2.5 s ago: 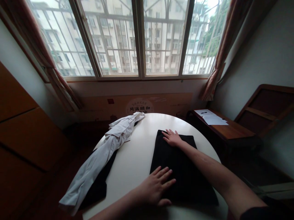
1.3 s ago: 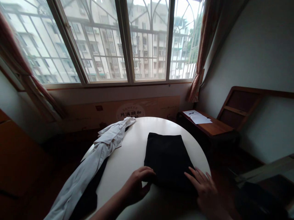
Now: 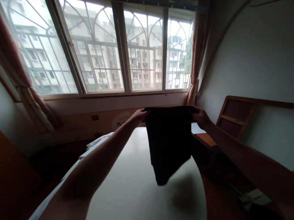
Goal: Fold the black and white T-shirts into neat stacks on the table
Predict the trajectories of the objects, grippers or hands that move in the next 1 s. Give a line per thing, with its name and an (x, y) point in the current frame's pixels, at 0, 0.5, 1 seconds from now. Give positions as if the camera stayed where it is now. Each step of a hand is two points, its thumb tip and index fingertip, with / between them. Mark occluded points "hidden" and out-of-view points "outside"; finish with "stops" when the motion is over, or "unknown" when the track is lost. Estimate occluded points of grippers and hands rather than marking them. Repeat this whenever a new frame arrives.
folded black T-shirt: (169, 141) (166, 139) (170, 148)
left hand: (151, 111)/(152, 112) (157, 152)/(160, 149) (157, 170)/(163, 164)
right hand: (187, 111)/(188, 110) (189, 147)/(185, 144) (197, 159)/(190, 154)

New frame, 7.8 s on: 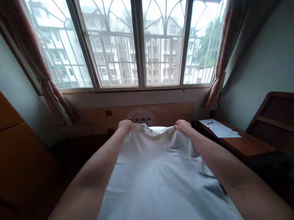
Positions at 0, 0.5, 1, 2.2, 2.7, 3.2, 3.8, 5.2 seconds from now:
white T-shirt: (161, 183) (161, 180) (159, 179) outside outside outside outside hidden
left hand: (134, 125)/(131, 126) (148, 139)/(146, 137) (156, 141)/(154, 136) outside unknown
right hand: (176, 127)/(176, 127) (179, 131)/(179, 131) (159, 140)/(160, 134) outside outside unknown

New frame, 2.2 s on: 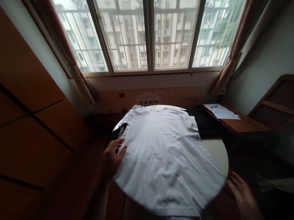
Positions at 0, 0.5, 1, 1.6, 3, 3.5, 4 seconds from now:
white T-shirt: (164, 153) (164, 156) (164, 157) (163, 154) hidden (159, 143) (154, 133)
left hand: (124, 148)/(123, 145) (116, 187)/(108, 175) outside/(101, 194) (91, 207)/(96, 198) (88, 164)/(89, 166) (173, 118)/(172, 117) (184, 126)/(180, 121)
right hand: (228, 180)/(231, 173) (241, 191)/(238, 178) (247, 209)/(239, 191) (244, 200)/(240, 193) unknown

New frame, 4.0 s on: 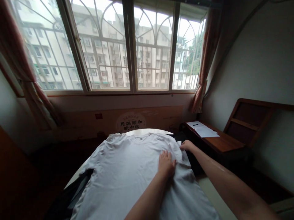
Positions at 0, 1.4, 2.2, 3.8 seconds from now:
right hand: (181, 148)/(182, 148) (190, 139)/(191, 133) unknown

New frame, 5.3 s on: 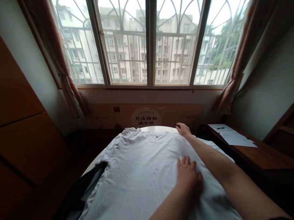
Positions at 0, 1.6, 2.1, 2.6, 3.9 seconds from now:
white T-shirt: (152, 182) hidden outside (161, 191) (164, 185)
left hand: (203, 173)/(196, 162) (141, 218)/(145, 193) (102, 144)/(103, 144) (114, 141)/(112, 144) (100, 143)/(100, 144)

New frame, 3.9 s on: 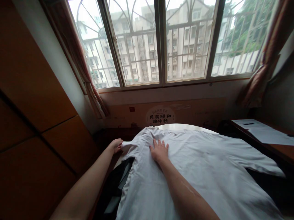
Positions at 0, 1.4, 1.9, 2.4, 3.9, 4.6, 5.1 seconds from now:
right hand: (150, 146)/(154, 140) (144, 149)/(147, 140) (144, 148)/(148, 141) (150, 137)/(150, 133) unknown

